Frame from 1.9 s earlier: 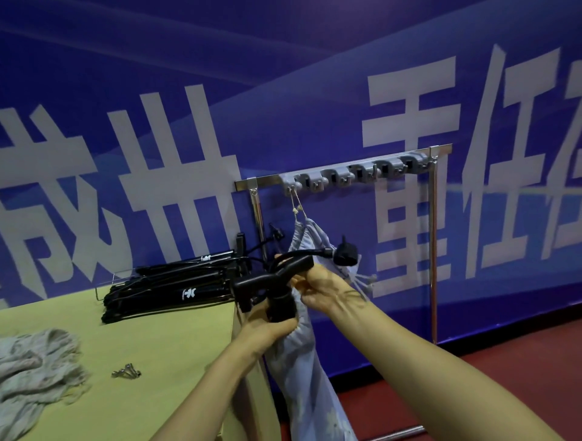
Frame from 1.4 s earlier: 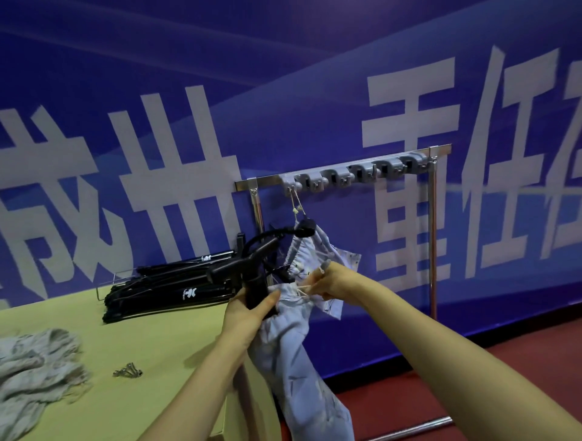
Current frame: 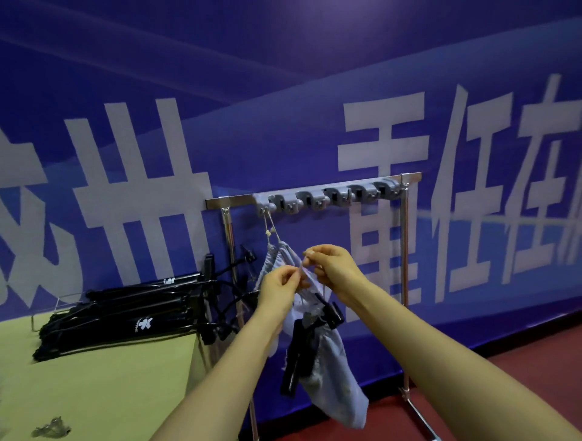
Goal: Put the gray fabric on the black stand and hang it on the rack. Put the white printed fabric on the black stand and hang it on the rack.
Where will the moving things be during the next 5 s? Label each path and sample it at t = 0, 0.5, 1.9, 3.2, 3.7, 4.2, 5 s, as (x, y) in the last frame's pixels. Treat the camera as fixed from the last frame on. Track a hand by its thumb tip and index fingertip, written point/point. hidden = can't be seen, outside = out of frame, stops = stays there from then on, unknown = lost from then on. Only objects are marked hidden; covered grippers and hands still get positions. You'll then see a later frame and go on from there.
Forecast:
gray-blue drawstring bag: (332, 377) (328, 330) (302, 299) stops
black hand pump: (306, 346) (340, 310) (304, 279) stops
white printed drawstring bag: outside outside outside outside outside (213, 280) (251, 356)
left hand: (297, 272)/(307, 275) (308, 226)/(318, 227) (238, 241)/(243, 244) outside outside (180, 181)/(188, 211) (175, 330)/(205, 318)
right hand: (310, 255)/(304, 258) (315, 215)/(310, 215) (255, 225)/(260, 225) outside/(10, 363) outside (205, 206)/(188, 206) (283, 291)/(276, 290)

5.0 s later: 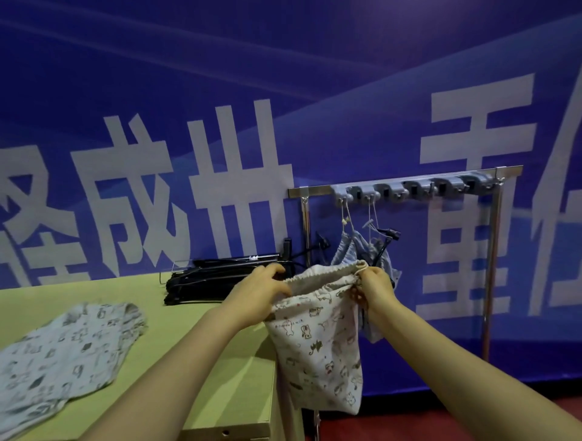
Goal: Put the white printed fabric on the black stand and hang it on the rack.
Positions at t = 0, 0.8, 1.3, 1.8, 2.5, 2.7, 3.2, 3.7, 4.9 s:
white printed drawstring bag: (320, 336) (283, 391) (261, 423) (258, 427) (257, 430) (254, 420) (301, 362) (310, 361) (286, 349)
black hand pump with white logo: (214, 291) (214, 291) (214, 291) (214, 291) (214, 291) (214, 291) (214, 291) (214, 291) (227, 288)
small metal pin: hidden hidden hidden hidden hidden (207, 317) (297, 274) (320, 320) hidden
left hand: (268, 297)/(291, 291) (242, 300)/(267, 320) (213, 342)/(226, 360) (204, 333)/(221, 359) (202, 332)/(221, 357) (206, 334)/(223, 350) (277, 281)/(290, 286) (291, 291)/(294, 298) (229, 286)/(257, 304)
right hand: (360, 277)/(354, 276) (254, 284)/(243, 292) (208, 343)/(209, 341) (212, 347)/(206, 346) (209, 347)/(210, 348) (209, 317)/(210, 325) (299, 280)/(297, 284) (326, 319)/(332, 317) (274, 283)/(283, 278)

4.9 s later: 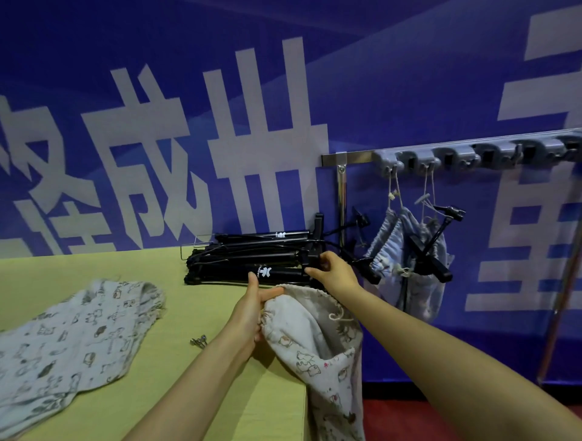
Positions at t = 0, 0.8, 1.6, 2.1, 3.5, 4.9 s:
white printed drawstring bag: (320, 350) (327, 350) (346, 378) (347, 350) (424, 383) (403, 388)
black hand pump with white logo: (250, 273) (270, 265) (297, 270) (325, 261) (415, 276) (389, 303)
left hand: (253, 271)/(285, 293) (276, 245)/(296, 273) (302, 258)/(315, 286) (282, 253)/(305, 277) (449, 280)/(431, 273) (402, 319)/(396, 300)
right hand: (305, 268)/(315, 261) (361, 243)/(356, 244) (343, 286)/(330, 311) (366, 253)/(365, 259) (401, 301)/(395, 284) (447, 281)/(449, 264)

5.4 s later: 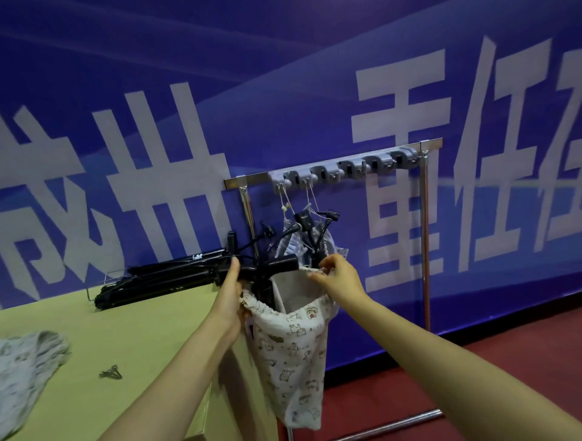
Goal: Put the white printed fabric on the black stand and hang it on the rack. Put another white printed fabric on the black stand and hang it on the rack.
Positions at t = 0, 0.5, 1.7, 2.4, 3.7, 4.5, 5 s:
white printed drawstring bag: (293, 350) (281, 354) (334, 318) (366, 269) (343, 253) (346, 247) (346, 247)
black hand pump with white logo: (262, 286) (257, 294) (332, 316) (358, 261) (337, 268) (347, 255) (347, 255)
left hand: (239, 257)/(258, 269) (258, 273)/(256, 286) (328, 277)/(324, 274) (352, 217)/(339, 227) (329, 231)/(325, 230) (199, 288)/(204, 294) (37, 368)/(20, 374)
right hand: (310, 272)/(319, 266) (323, 272)/(321, 275) (317, 226)/(313, 230) (341, 181)/(343, 188) (339, 197)/(342, 198) (208, 289)/(220, 287) (95, 349)/(119, 337)

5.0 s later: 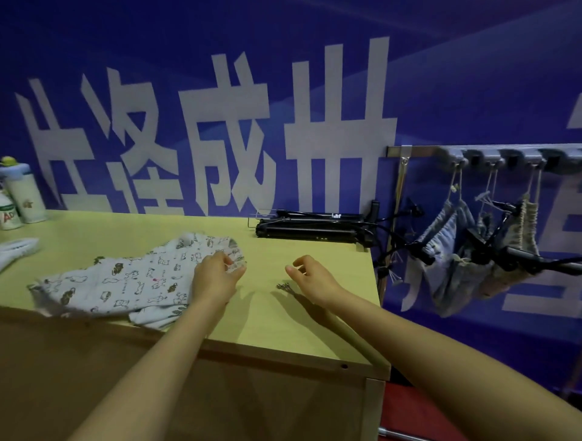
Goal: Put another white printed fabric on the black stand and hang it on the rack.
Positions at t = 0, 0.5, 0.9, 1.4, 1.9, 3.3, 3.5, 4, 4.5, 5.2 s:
white printed drawstring bag: (136, 284) (139, 279) (136, 280) (274, 197) (455, 165) (474, 329) (453, 335) (433, 339) (386, 334) (362, 331)
left hand: (242, 263)/(229, 263) (226, 278)/(215, 280) (200, 239)/(201, 250) (247, 153)/(254, 157) (397, 135)/(406, 141) (383, 266)/(405, 264) (368, 281)/(396, 283) (346, 250)/(362, 269) (296, 265)/(314, 287) (284, 264)/(305, 285)
right hand: (286, 263)/(294, 261) (288, 264)/(295, 265) (293, 260)/(296, 264) (281, 209)/(272, 211) (435, 166)/(400, 163) (485, 251)/(488, 257) (466, 266)/(472, 270) (414, 263)/(421, 273) (309, 270)/(305, 269) (289, 284)/(286, 281)

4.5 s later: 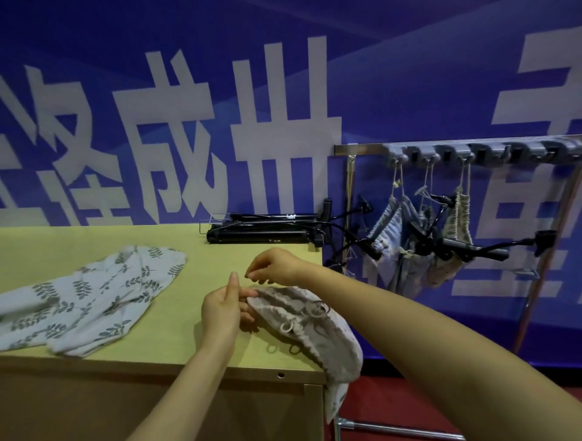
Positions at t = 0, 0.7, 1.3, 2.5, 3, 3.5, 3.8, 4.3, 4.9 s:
white printed drawstring bag: (318, 336) (300, 339) (301, 337) (356, 329) (317, 300) (314, 294) (318, 299) (321, 299) (333, 305)
black hand pump: (260, 236) (260, 236) (260, 236) (260, 236) (266, 233) (264, 239) (265, 248) (262, 242) (307, 229)
left hand: (233, 272)/(255, 294) (223, 272)/(247, 292) (224, 273)/(247, 293) (320, 258)/(332, 252) (284, 247)/(293, 245) (275, 244)/(286, 246) (273, 233)/(287, 249) (269, 227)/(276, 249) (314, 208)/(316, 236)
right hand: (250, 275)/(249, 275) (233, 292)/(231, 288) (248, 272)/(248, 273) (359, 262)/(351, 271) (313, 235)/(324, 248) (316, 237)/(319, 244) (332, 238)/(332, 244) (343, 237)/(341, 242) (322, 228)/(313, 236)

